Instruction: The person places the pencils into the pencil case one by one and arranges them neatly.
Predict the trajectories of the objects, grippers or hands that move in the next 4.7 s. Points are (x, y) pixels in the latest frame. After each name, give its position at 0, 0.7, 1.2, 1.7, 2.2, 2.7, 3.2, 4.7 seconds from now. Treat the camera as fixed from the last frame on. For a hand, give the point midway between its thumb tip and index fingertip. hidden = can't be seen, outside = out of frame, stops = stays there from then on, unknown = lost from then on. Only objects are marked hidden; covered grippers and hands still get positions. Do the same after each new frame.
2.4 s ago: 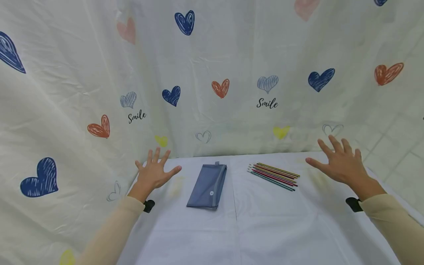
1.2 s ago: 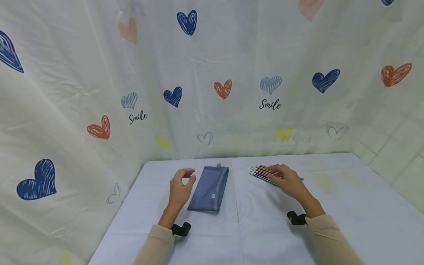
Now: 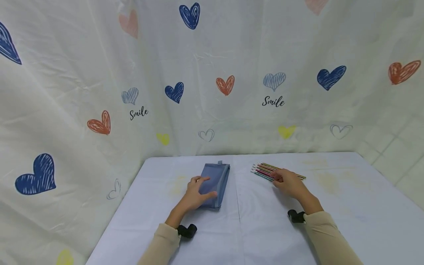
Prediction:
teal pencil: (274, 182) (274, 182) (273, 184) (271, 187) (270, 187) (268, 188) (265, 186) (234, 190)
right hand: (278, 181) (280, 183) (281, 187) (277, 188) (277, 191) (275, 189) (270, 185) (240, 187)

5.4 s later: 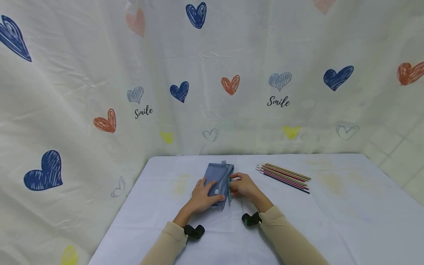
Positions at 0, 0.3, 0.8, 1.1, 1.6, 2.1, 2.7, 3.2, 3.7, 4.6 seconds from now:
right hand: (235, 182) (233, 181) (230, 182) (228, 183) (231, 184) (251, 181) (279, 176) (287, 178) (289, 183) (288, 186)

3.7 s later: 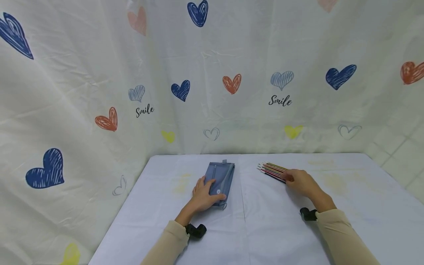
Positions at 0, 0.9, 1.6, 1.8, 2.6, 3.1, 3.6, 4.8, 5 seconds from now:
dark blue striped pencil: (285, 183) (284, 186) (281, 181) (278, 179) (267, 182) (255, 186) (242, 187) (228, 186) (226, 186)
right hand: (291, 182) (289, 186) (284, 179) (282, 177) (271, 180) (260, 184) (248, 185) (235, 181) (234, 180)

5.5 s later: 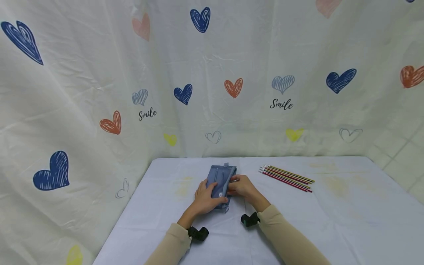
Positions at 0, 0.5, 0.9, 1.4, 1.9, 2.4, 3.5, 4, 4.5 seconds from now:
right hand: (234, 184) (243, 183) (263, 179) (289, 176) (297, 177) (296, 180) (290, 187) stops

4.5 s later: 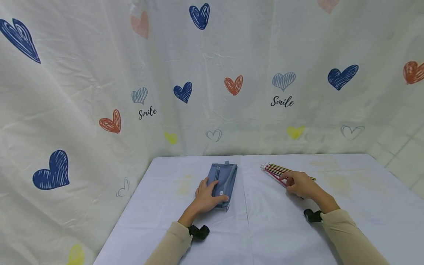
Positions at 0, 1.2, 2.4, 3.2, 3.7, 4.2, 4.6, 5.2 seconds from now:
red pencil: (284, 184) (277, 180) (269, 182) (264, 184) (252, 188) (239, 187) (233, 187) hidden
right hand: (290, 186) (283, 181) (278, 183) (270, 185) (258, 188) (244, 187) (238, 185) (234, 186)

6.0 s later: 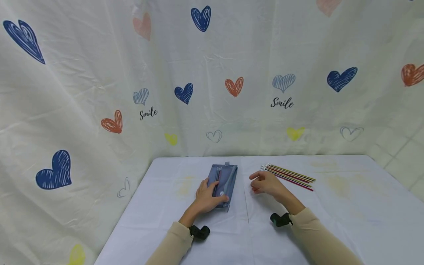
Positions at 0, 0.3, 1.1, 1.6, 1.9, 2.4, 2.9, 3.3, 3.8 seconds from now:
right hand: (257, 183) (275, 178) (292, 176) (294, 180) (293, 183) (291, 187) (290, 188) (288, 185) (287, 182)

